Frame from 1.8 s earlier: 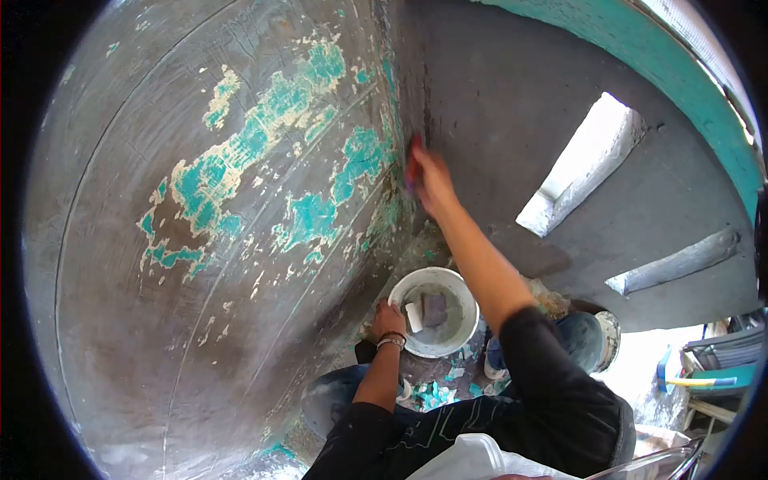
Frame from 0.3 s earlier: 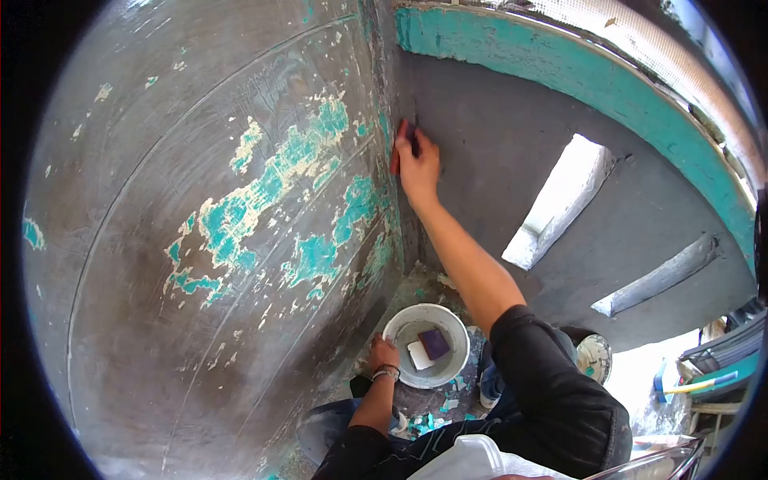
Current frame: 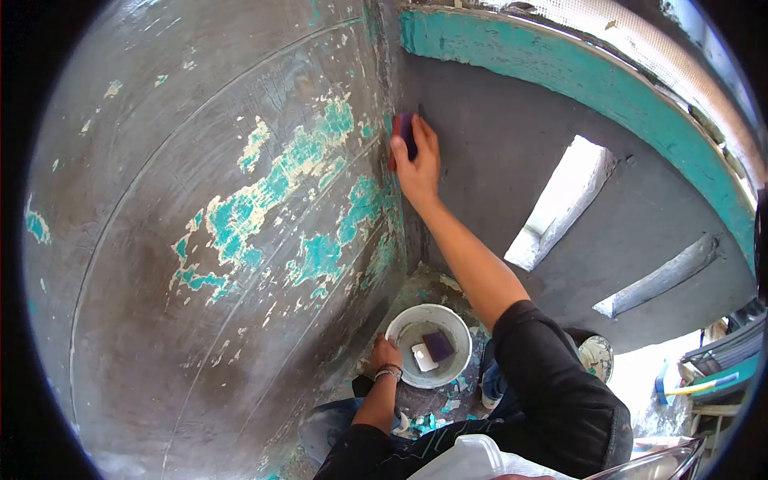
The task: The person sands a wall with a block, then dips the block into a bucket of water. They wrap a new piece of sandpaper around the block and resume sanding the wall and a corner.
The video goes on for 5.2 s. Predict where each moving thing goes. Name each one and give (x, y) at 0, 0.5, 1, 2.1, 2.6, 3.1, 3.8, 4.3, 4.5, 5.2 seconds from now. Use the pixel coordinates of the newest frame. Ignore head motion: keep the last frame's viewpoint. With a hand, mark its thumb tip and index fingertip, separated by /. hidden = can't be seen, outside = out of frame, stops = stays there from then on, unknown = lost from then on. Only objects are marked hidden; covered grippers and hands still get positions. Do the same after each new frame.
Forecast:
red and purple sanding block: (402, 138) (400, 96) (402, 92) (420, 234) (410, 211) (420, 210) (412, 146) (414, 92) (419, 157) (417, 242)
right hand: (393, 125)/(416, 103) (395, 102)/(415, 83) (397, 95)/(418, 77) (423, 219)/(423, 219) (406, 223)/(418, 204) (413, 226)/(424, 205) (409, 159)/(418, 159) (411, 107)/(422, 94) (414, 174)/(421, 159) (406, 247)/(419, 230)

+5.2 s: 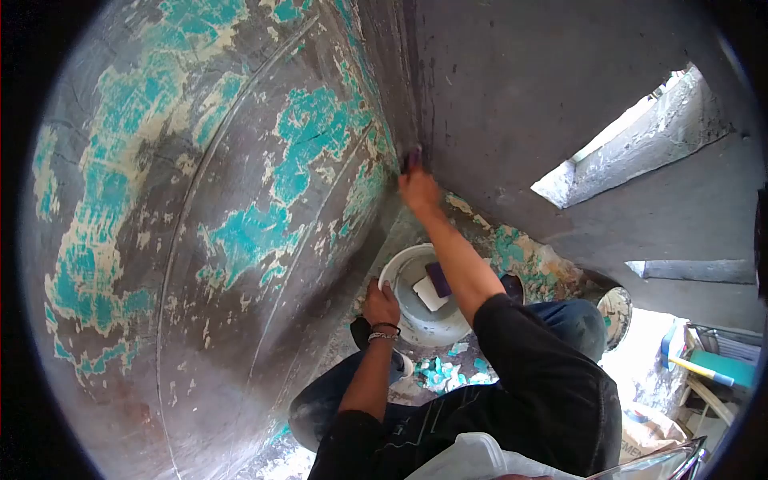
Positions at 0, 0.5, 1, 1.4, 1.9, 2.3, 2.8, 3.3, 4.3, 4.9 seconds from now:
red and purple sanding block: (414, 162) (403, 155) (424, 173) (416, 268) (421, 269) (410, 170) (416, 179) (416, 183) (417, 173) outside
right hand: (401, 170)/(417, 145) (394, 173)/(414, 148) (425, 182)/(426, 171) (422, 281)/(427, 267) (425, 264)/(426, 267) (400, 176)/(410, 174) (412, 176)/(418, 180) (413, 176)/(414, 184) (414, 166)/(414, 175) outside/(377, 3)

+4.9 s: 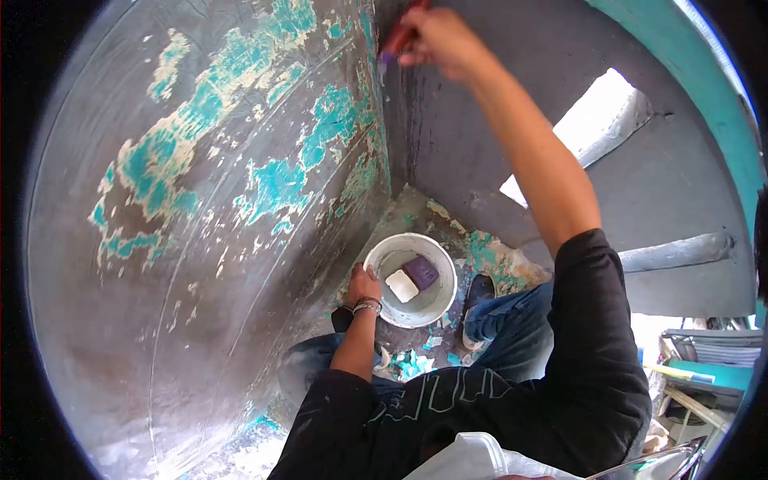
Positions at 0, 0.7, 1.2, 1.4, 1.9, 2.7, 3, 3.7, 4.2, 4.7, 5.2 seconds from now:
red and purple sanding block: (402, 34) (404, 177) (405, 182) (404, 166) (406, 180) (398, 37) outside outside outside (412, 142) outside
right hand: (401, 18)/(392, 34) (401, 173)/(401, 178) (405, 171)/(408, 172) (405, 163)/(404, 168) (407, 170)/(405, 179) (398, 17)/(395, 31) outside outside outside (412, 150)/(417, 136) (372, 13)/outside

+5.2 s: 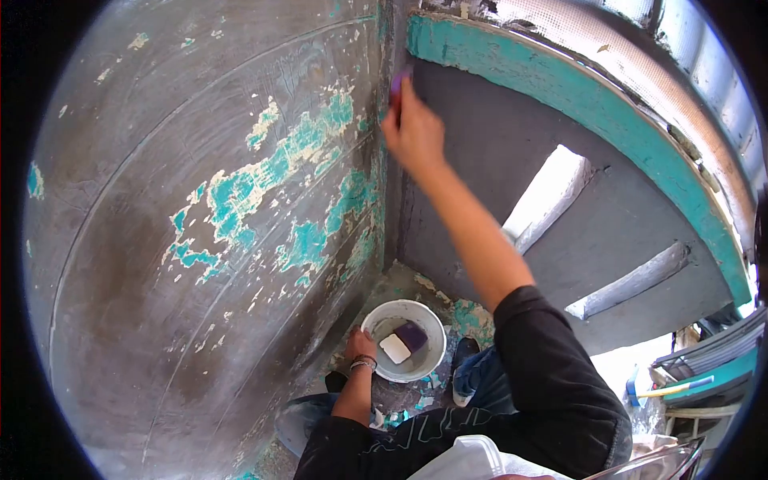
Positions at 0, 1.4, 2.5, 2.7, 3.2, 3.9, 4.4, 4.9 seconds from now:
red and purple sanding block: (397, 96) hidden (399, 161) (404, 116) (406, 78) (399, 162) (404, 133) (402, 258)
right hand: (393, 114)/(407, 81) (397, 334)/(400, 330) (403, 148)/(400, 154) (409, 104)/(408, 108) (410, 97)/(419, 73) (400, 175)/(401, 151) (398, 148)/(409, 125) (402, 259)/(404, 252)

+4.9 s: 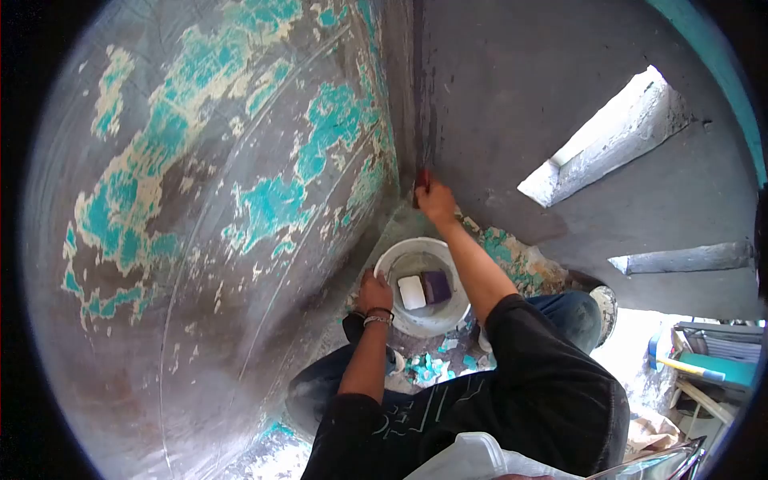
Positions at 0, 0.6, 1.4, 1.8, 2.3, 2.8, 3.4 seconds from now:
red and purple sanding block: (421, 186) (423, 195) (403, 127) (431, 90) (430, 149) (429, 182) (412, 179)
right hand: (420, 187)/(423, 178) (420, 188)/(425, 196) (403, 114)/(399, 124) (434, 89)/(422, 90) (412, 292)/(416, 288) (436, 178)/(433, 183) (410, 172)/(409, 177)

